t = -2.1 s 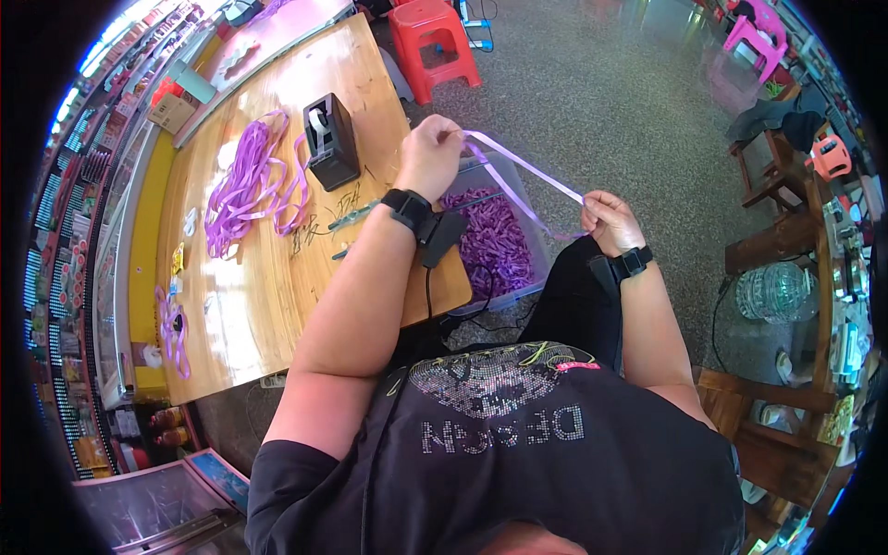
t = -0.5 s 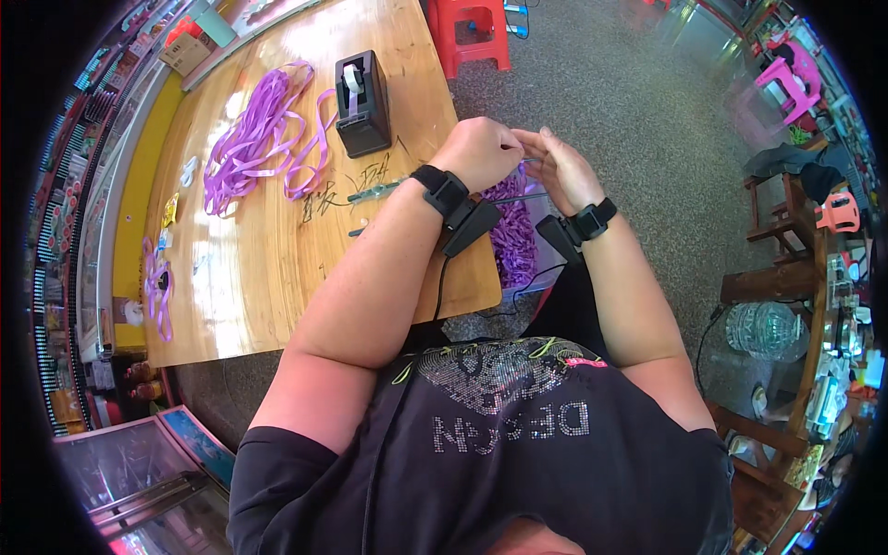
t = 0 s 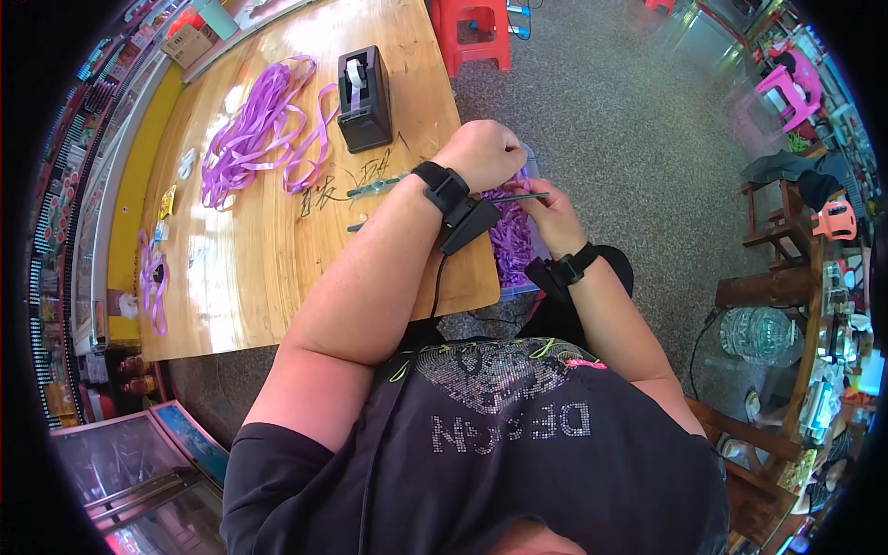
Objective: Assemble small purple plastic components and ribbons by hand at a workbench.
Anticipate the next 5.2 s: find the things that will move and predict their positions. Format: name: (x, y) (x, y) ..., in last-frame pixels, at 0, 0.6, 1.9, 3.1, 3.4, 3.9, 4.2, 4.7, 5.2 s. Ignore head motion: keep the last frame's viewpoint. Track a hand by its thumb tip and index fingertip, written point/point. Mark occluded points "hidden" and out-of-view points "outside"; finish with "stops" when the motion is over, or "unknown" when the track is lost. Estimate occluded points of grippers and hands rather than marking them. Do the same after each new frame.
purple ribbon: (523, 178) (527, 171) (526, 180) (528, 182) (528, 183) (555, 165) (529, 135) (521, 131) (528, 173)
left hand: (520, 155)/(514, 155) (524, 157)/(511, 160) (520, 155)/(518, 156) (526, 157)/(517, 156) (527, 157)/(520, 159) (547, 181)/(553, 180) (541, 145)/(535, 149) (521, 108)/(527, 124) (518, 138)/(511, 145)
right hand: (517, 195)/(509, 185) (526, 183)/(519, 179) (536, 196)/(518, 193) (536, 204)/(522, 216) (541, 209)/(527, 221) (584, 138)/(565, 152) (635, 94)/(595, 87) (520, 151)/(522, 151) (520, 146)/(515, 146)

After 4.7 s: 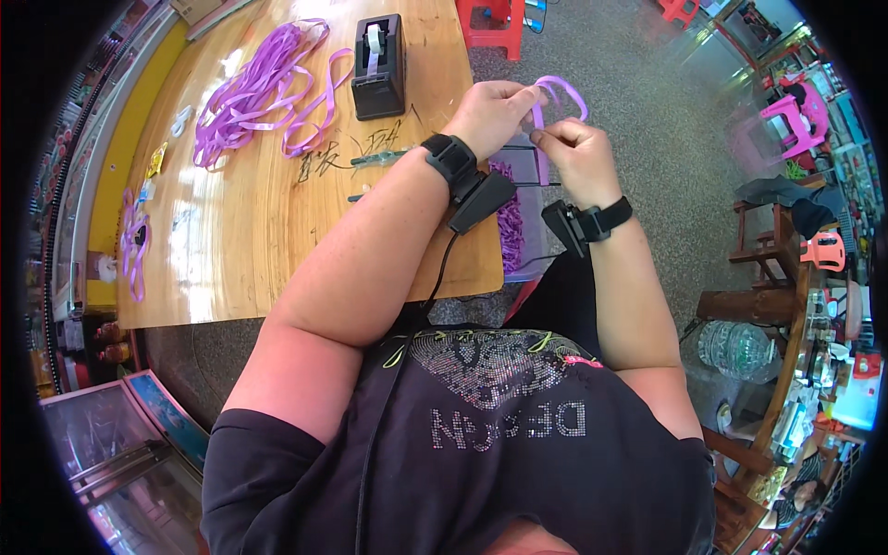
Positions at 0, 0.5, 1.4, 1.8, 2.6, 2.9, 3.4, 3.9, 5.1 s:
purple ribbon: (538, 119) (539, 162) (540, 169) (541, 170) (539, 170) (540, 171) (546, 184) (548, 149) (551, 134)
left hand: (543, 97)/(544, 113) (534, 126)/(525, 132) (542, 140)/(532, 150) (539, 140)/(530, 145) (537, 136)/(526, 139) (536, 138)/(529, 139) (550, 162)/(552, 157) (556, 131)/(547, 135) (563, 114)/(558, 115)
right hand: (534, 139)/(536, 140) (532, 134)/(527, 134) (541, 164)/(527, 152) (537, 162)/(526, 161) (545, 196)/(531, 206) (550, 200)/(537, 211) (559, 191)/(544, 205) (632, 139)/(606, 126) (555, 136)/(550, 136)

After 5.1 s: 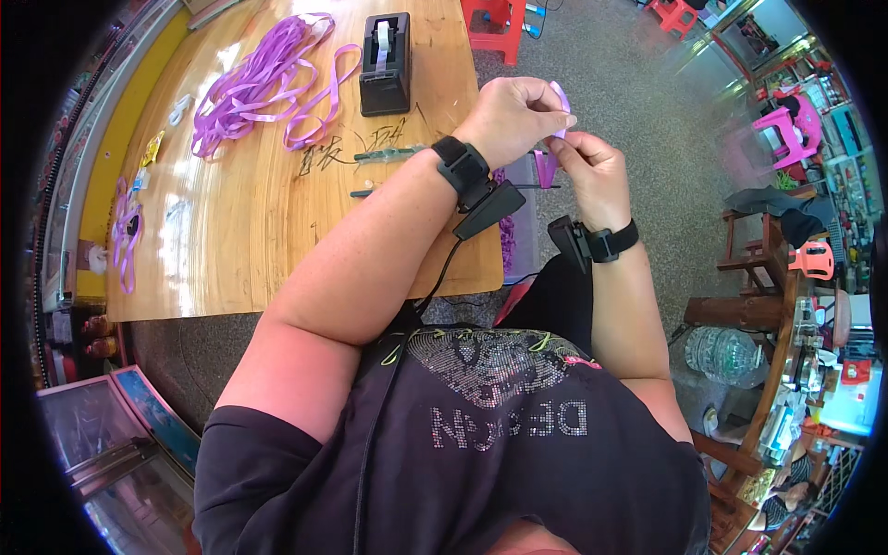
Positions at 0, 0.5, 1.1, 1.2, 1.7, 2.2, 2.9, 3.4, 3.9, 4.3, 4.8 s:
purple ribbon: (554, 139) (543, 167) stops
piece of clear tape: hidden hidden hidden hidden hidden hidden hidden hidden hidden (380, 61) (399, 83)
left hand: (567, 119)/(561, 121) (538, 126)/(533, 125) (530, 146)/(531, 146) (531, 147)/(533, 148) (529, 148)/(532, 149) (532, 148)/(534, 147) (554, 205)/(555, 195) (559, 209)/(558, 217) (564, 217)/(574, 209) (575, 218)/(581, 204) (590, 229)/(596, 216)
right hand: (558, 141)/(553, 140) (535, 137)/(536, 137) (544, 154)/(533, 145) (542, 161)/(531, 151) (537, 166)/(533, 159) (539, 195)/(532, 197) (550, 199)/(542, 202) (575, 181)/(568, 194) (413, 55)/(416, 66) (390, 53)/(394, 55) (403, 107)/(409, 106)

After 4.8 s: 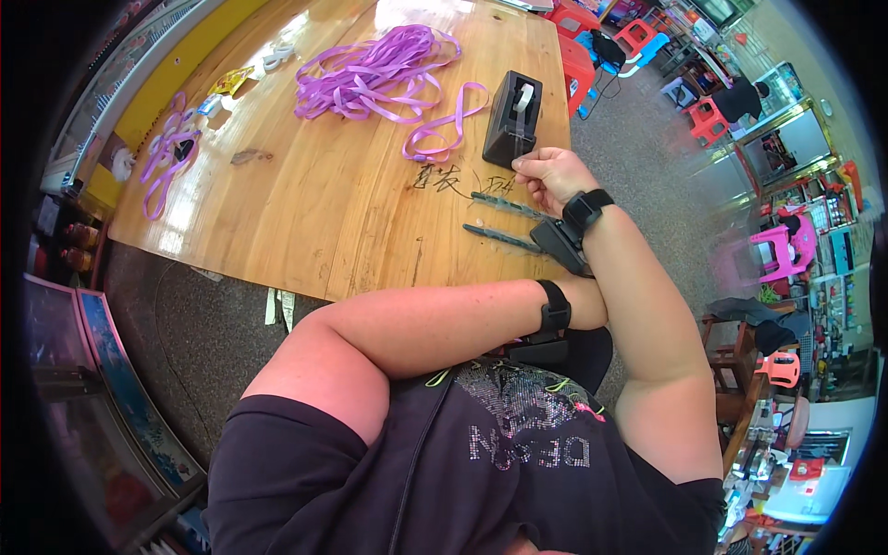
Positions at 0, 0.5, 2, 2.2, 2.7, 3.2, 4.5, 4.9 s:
piece of clear tape: (520, 143) (597, 209) hidden hidden hidden hidden hidden hidden
left hand: (629, 309)/(630, 300) (601, 307)/(600, 292) (594, 309)/(603, 299) (595, 308)/(608, 297) (595, 307)/(607, 297) (593, 307)/(606, 292) (593, 308)/(601, 298) (593, 309)/(602, 298)
right hand: (516, 164)/(521, 165) (609, 214)/(598, 204) (590, 249)/(567, 248) (597, 247)/(577, 247) (601, 251)/(590, 254) (612, 252)/(598, 251) (597, 251)/(588, 255) (590, 250)/(583, 255)

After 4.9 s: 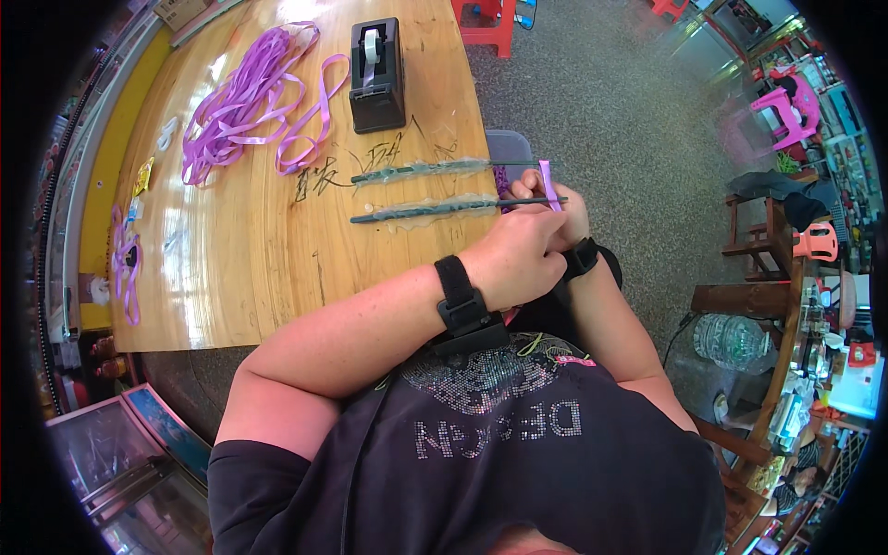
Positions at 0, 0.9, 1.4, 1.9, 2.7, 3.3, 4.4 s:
purple ribbon: (314, 121) (314, 121) (314, 121) (314, 121) (320, 97) (781, 224) (561, 174)
left hand: (552, 254)/(561, 236) (556, 255)/(574, 232) (536, 178)/(549, 166) (438, 107)/(445, 83) (308, 109)/(293, 115) unknown
right hand: (540, 177)/(531, 185) (558, 162)/(553, 177) (574, 204)/(568, 197) (598, 254)/(589, 249) (607, 255)/(596, 251) (610, 251)/(600, 247) (557, 181)/(546, 169)

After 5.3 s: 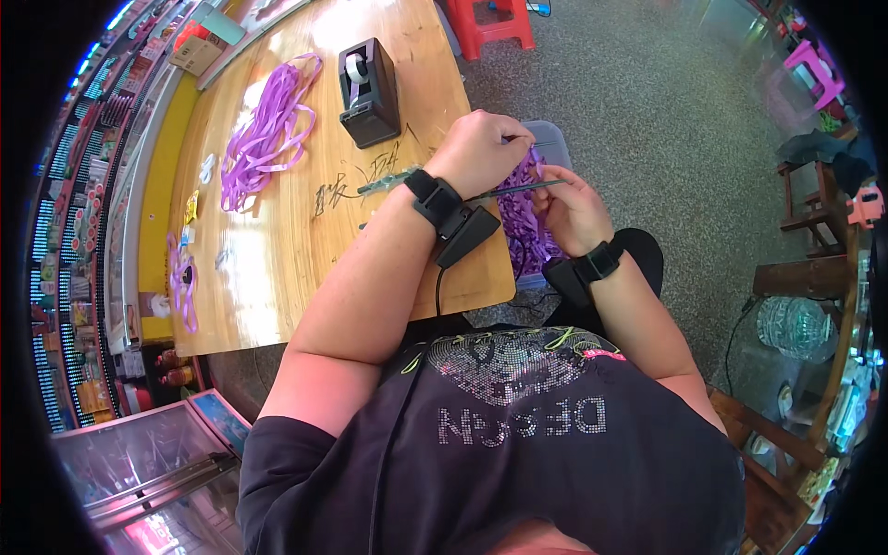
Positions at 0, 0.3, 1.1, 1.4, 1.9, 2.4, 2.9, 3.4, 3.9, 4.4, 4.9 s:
purple ribbon: (534, 158) (532, 157) (536, 169) (537, 170) (541, 175) (560, 170) (538, 142) stops
left hand: (527, 142)/(526, 138) (528, 143)/(526, 140) (530, 148)/(528, 144) (528, 145)/(528, 144) (530, 142)/(532, 139) (546, 184)/(550, 174) (532, 117)/(539, 123) (530, 109)/(537, 110) (542, 150)/(542, 147) (545, 145)/(544, 146) (539, 127)/(541, 126)
right hand: (549, 176)/(541, 172) (536, 169)/(531, 165) (546, 179)/(534, 184) (548, 187)/(535, 198) (560, 203)/(550, 224) (575, 158)/(570, 189) (597, 132)/(584, 129) (542, 141)/(538, 143) (554, 118)/(549, 120) (556, 103)/(543, 107) (544, 150)/(539, 149)

